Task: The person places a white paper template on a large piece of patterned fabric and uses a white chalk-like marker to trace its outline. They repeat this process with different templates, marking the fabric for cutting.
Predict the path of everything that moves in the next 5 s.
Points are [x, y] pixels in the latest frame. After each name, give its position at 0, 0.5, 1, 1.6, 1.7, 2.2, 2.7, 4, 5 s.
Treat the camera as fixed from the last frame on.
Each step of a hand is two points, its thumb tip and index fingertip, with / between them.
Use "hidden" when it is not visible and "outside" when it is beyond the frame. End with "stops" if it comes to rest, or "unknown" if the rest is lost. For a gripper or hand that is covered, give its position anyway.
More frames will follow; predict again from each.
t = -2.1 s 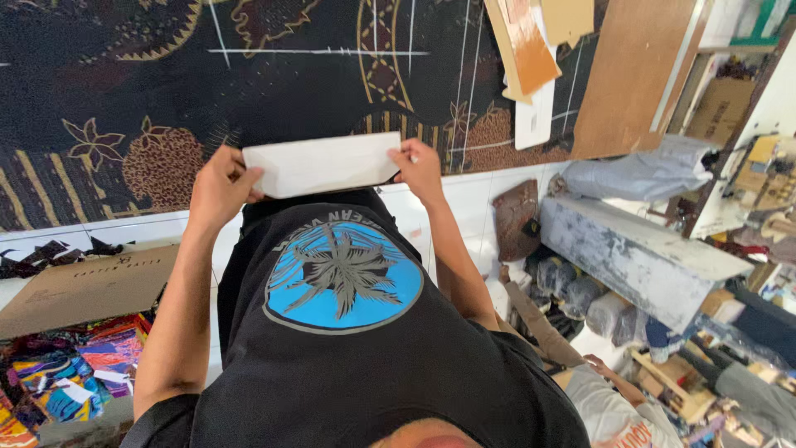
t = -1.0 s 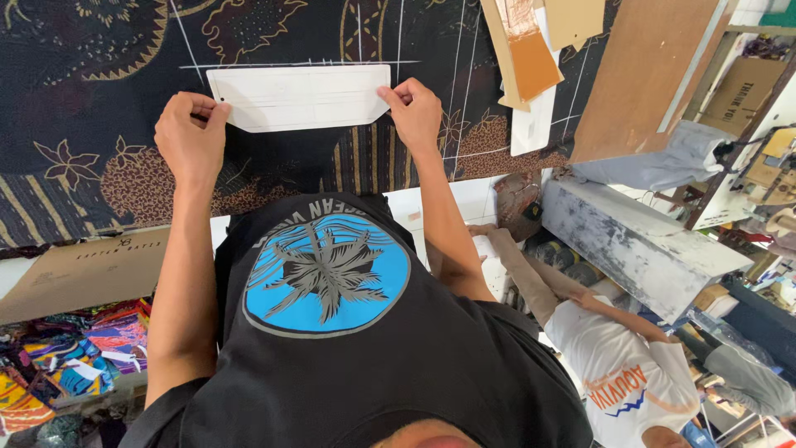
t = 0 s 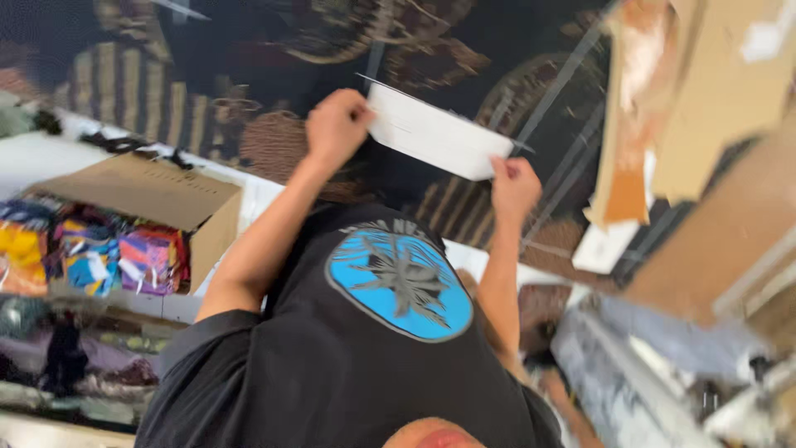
left hand: [371, 114]/[361, 108] [370, 112]/[360, 111] [376, 113]/[365, 111] [376, 115]/[367, 111] [376, 115]/[367, 111] [375, 114]/[368, 111] [379, 115]/[370, 112] [379, 113]/[369, 113] [450, 158]/[470, 157]

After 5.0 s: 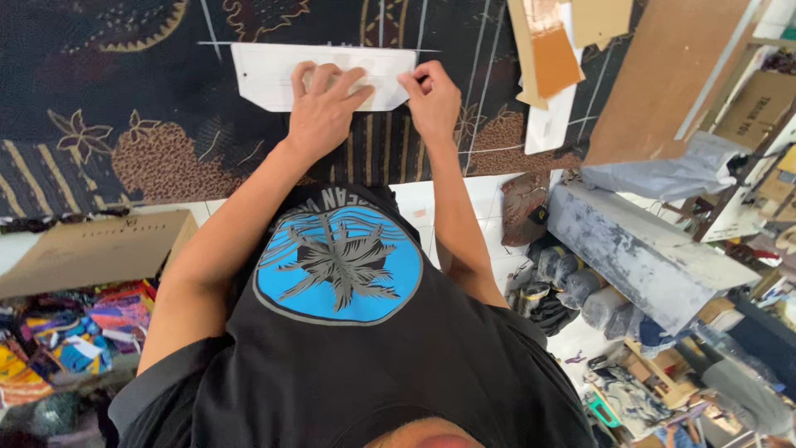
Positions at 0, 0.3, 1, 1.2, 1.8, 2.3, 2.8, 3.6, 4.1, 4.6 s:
white tailor's chalk: hidden [454, 98] [435, 93] [433, 84] [426, 62] [422, 119] [391, 118] [350, 123] [394, 115] [339, 110]
left hand: [345, 101]/[365, 91] [373, 106]/[384, 91] [364, 116]/[378, 90] [364, 115]/[379, 91] [383, 111]/[393, 98] [377, 109]/[391, 96] [368, 105]/[387, 96] [304, 109]/[321, 100] [308, 105]/[324, 100] [243, 95]/[286, 79]
right hand: [401, 77]/[416, 78] [434, 91]/[448, 77] [422, 94]/[437, 71] [420, 86]/[434, 65] [416, 66]/[432, 42] [418, 121]/[424, 99] [405, 123]/[396, 115] [368, 130]/[356, 120] [408, 119]/[397, 111] [340, 121]/[338, 115]

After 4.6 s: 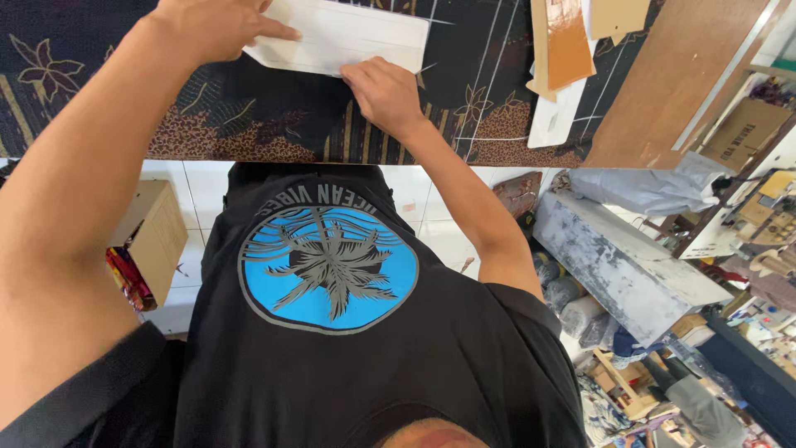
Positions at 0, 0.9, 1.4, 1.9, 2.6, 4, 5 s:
white paper template with clipped corners: [336, 40] [342, 40] [323, 38] [328, 37] [327, 108] outside outside
white tailor's chalk: [347, 69] [214, 37] outside outside [394, 167] hidden hidden
left hand: [242, 43]/[291, 31] [269, 34]/[304, 18] [312, 96]/[319, 51] [317, 104]/[325, 59] [257, 94]/[252, 78] outside outside
right hand: [347, 81]/[346, 73] [222, 46]/[226, 34] [248, 4]/outside outside [380, 146]/[394, 142] [36, 187]/[48, 191] outside

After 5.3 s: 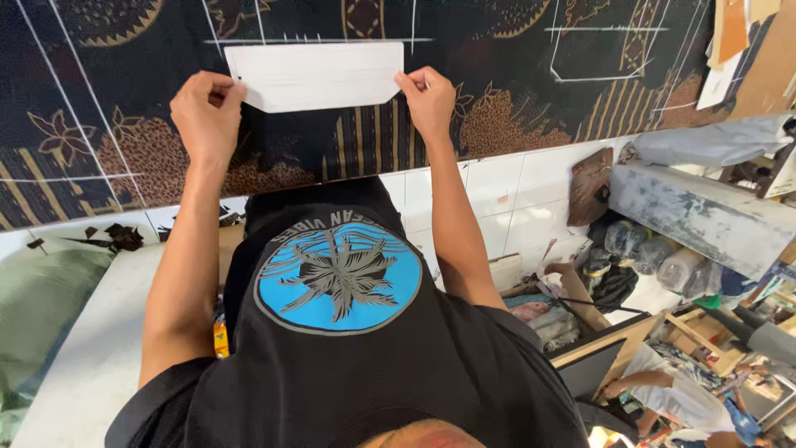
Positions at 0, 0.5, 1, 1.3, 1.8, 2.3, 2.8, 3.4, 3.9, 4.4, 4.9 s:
left hand: [239, 86]/[229, 87] [240, 85]/[229, 83] [239, 82]/[229, 83] [236, 94]/[229, 90] [237, 94]/[229, 87] [236, 85]/[226, 79] [235, 75]/[225, 77] [238, 72]/[229, 75] [345, 91]/[362, 76] [373, 91]/[381, 75] [373, 94]/[381, 79]
right hand: [398, 73]/[408, 84] [400, 74]/[406, 84] [402, 71]/[408, 78] [406, 72]/[413, 80] [403, 69]/[410, 76] [398, 72]/[403, 83] [397, 71]/[403, 79] [398, 70]/[405, 82] [397, 74]/[406, 83] [410, 50]/[421, 43] [404, 56]/[412, 39]

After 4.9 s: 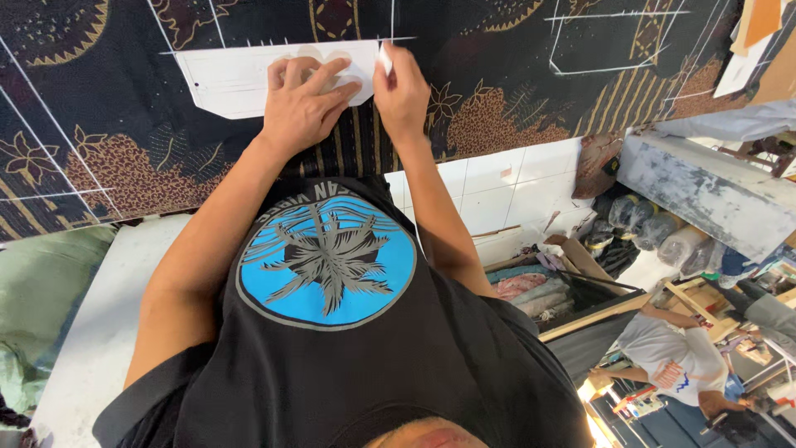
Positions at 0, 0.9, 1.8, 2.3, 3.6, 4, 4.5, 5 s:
white paper template with clipped corners: [277, 77] [279, 82] [300, 76] [311, 73] [281, 81] [270, 83] [286, 52] hidden
white tailor's chalk: [384, 60] [366, 108] [271, 120] [213, 128] [197, 97] [321, 141] hidden hidden
left hand: [346, 106]/[353, 90] [337, 102]/[351, 91] [244, 75]/[292, 74] [261, 78]/[305, 68] [298, 146]/[294, 107] [228, 89]/[204, 46] [251, 124]/[244, 107] [272, 77]/[262, 50]
right hand: [379, 62]/[386, 44] [379, 111]/[377, 108] [278, 121]/[282, 120] [226, 134]/[222, 126] [189, 100]/[191, 84] [325, 135]/[313, 130] [331, 195]/[340, 200] [398, 157]/[399, 154]

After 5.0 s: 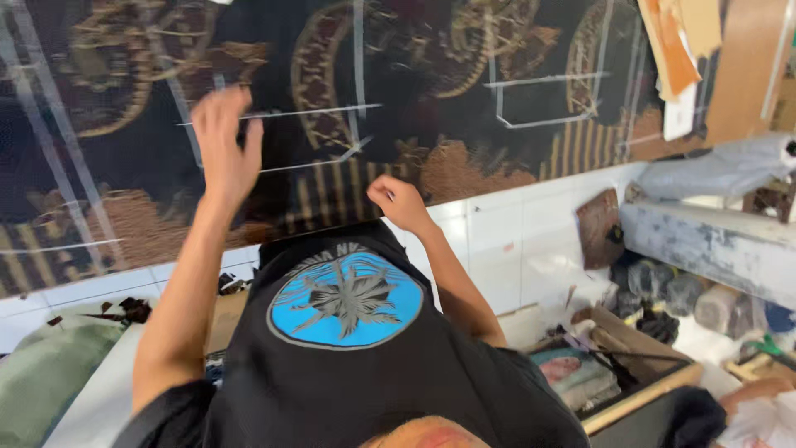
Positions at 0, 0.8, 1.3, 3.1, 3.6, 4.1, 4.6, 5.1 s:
small gray-brown notched cardboard template: hidden hidden hidden hidden outside outside [572, 79] [539, 120]
left hand: [255, 124]/[246, 101] [360, 273]/[350, 260] [431, 246]/[431, 243] outside [655, 0]/[652, 0] [653, 6]/[647, 1] [581, 93]/[578, 88] [549, 131]/[547, 126]
right hand: [371, 194]/[372, 193] [464, 256]/[462, 255] [546, 193]/[552, 200] outside outside outside unknown

